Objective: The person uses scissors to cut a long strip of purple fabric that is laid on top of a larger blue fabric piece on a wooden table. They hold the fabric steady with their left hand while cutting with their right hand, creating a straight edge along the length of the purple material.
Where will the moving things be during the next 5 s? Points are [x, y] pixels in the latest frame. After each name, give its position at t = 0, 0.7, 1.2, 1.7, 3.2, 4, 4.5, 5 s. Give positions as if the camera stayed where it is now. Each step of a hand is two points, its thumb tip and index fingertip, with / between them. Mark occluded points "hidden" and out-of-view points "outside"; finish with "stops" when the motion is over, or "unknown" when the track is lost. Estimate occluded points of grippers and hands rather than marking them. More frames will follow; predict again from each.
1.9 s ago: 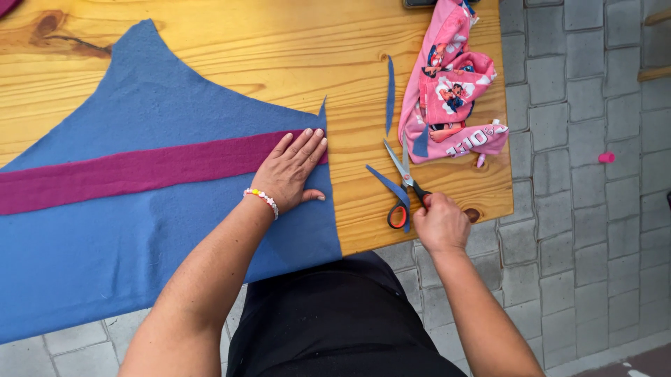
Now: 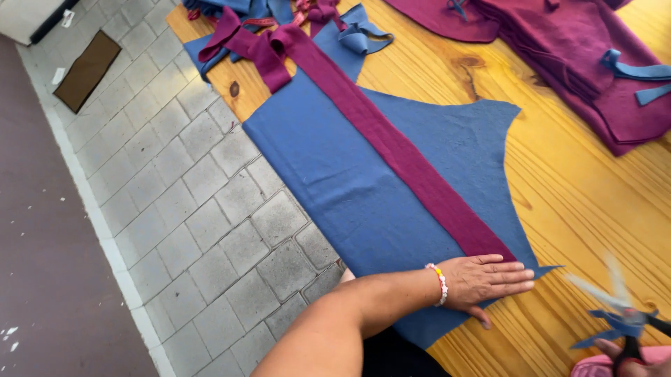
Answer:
black-handled scissors: hidden [548, 248] [597, 301] [513, 266] [491, 243] [485, 237] stops
thin blue fabric scrap: hidden [512, 248] [501, 221] stops
left hand: [485, 328]/[524, 280] [506, 248]/[499, 263] [504, 319]/[514, 316] [435, 285]/[459, 229] stops

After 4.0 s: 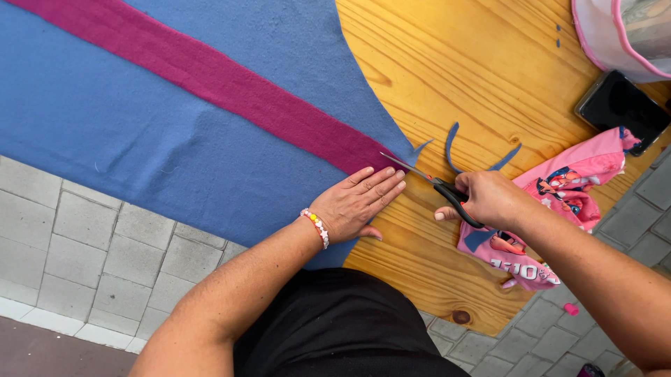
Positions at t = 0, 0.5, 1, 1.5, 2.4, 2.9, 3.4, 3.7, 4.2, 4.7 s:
black-handled scissors: [433, 180] [434, 180] [430, 177] [422, 174] [421, 173] [418, 171] [413, 165] [410, 163] [408, 159] [399, 155]
right hand: [436, 218]/[464, 206] [436, 214]/[464, 204] [432, 210]/[461, 201] [426, 208]/[454, 200] [430, 208]/[450, 200] [423, 206]/[450, 201] [418, 202]/[447, 195] [419, 202]/[448, 192] [418, 196]/[448, 187] [407, 193]/[441, 186]

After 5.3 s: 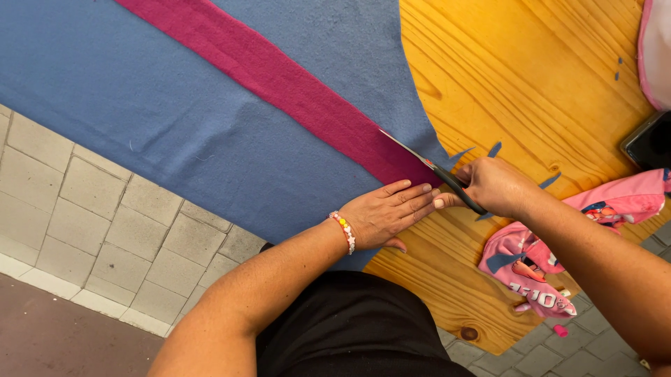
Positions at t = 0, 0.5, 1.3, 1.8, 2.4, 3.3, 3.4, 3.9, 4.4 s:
black-handled scissors: [432, 165] [425, 160] [416, 156] [408, 148] [399, 141] [387, 131] [388, 131] [383, 124] [374, 118]
right hand: [435, 203]/[469, 203] [428, 199]/[464, 198] [428, 192]/[456, 191] [421, 187]/[446, 185] [411, 178]/[437, 179] [396, 170]/[426, 171] [399, 170]/[428, 171] [391, 164]/[425, 164] [383, 159]/[419, 159]

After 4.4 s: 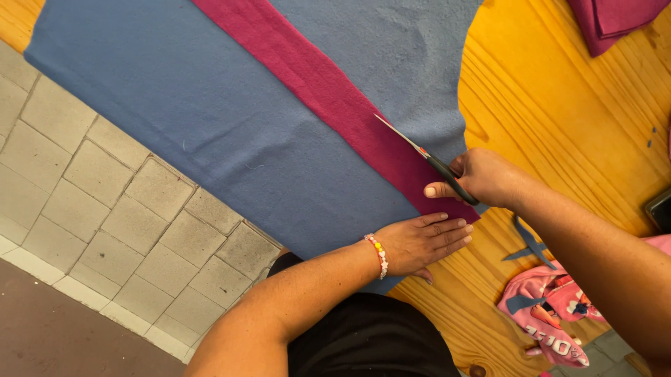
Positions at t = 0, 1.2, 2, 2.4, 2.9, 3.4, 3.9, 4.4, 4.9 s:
black-handled scissors: [425, 153] [408, 135] [408, 130] [416, 131] [405, 144] [400, 144] [398, 140] [392, 136] [386, 128]
left hand: [429, 283]/[469, 240] [429, 282]/[467, 239] [277, 171]/[220, 112] [256, 186]/[220, 108] [315, 201]/[359, 136] [324, 197]/[363, 136] stops
right hand: [429, 193]/[464, 197] [411, 174]/[443, 177] [411, 171]/[441, 163] [413, 173]/[440, 164] [399, 187]/[432, 181] [394, 183]/[427, 185] [394, 181]/[427, 183] [390, 175]/[420, 179] [383, 167]/[415, 170]

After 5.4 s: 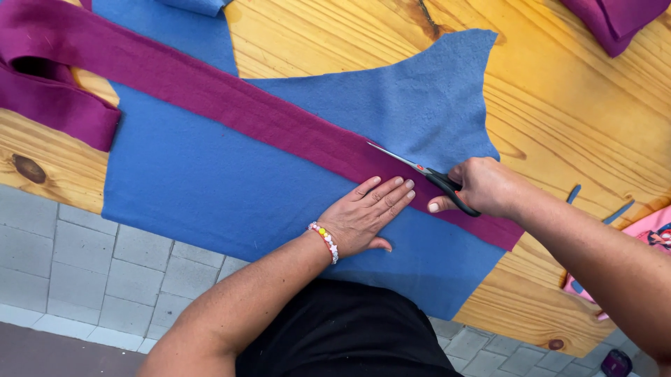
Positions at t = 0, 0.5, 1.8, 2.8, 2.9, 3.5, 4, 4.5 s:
black-handled scissors: [421, 170] [414, 165] [395, 153] [383, 148] [381, 147] [377, 145] [370, 141] [363, 138]
left hand: [393, 252]/[413, 194] [392, 252]/[412, 194] [391, 251]/[411, 193] [320, 227]/[321, 152] [305, 213]/[297, 136] [304, 204]/[292, 130] stops
right hand: [432, 210]/[462, 203] [426, 205]/[453, 198] [412, 191]/[436, 187] [391, 188]/[425, 181] [390, 187]/[424, 180] [386, 186]/[418, 178] [383, 179]/[413, 174] [373, 178]/[408, 173]

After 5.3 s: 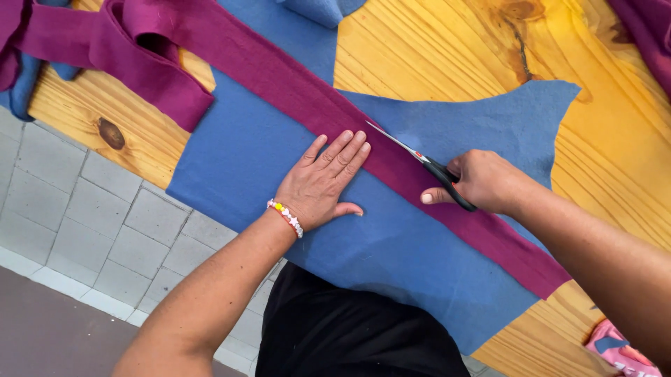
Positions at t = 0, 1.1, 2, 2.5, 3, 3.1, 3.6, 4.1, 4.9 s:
black-handled scissors: [419, 156] [409, 144] [392, 131] [384, 126] [379, 123] [379, 122] [373, 116] [365, 111] [348, 102]
left hand: [363, 217]/[370, 147] [362, 217]/[368, 146] [334, 190]/[314, 107] [330, 182]/[309, 104] stops
right hand: [423, 198]/[459, 198] [415, 186]/[447, 186] [399, 175]/[434, 174] [390, 171]/[425, 171] [386, 166]/[421, 167] [387, 164]/[422, 166] [380, 158]/[415, 159] [373, 154]/[409, 154] [351, 149]/[388, 152]

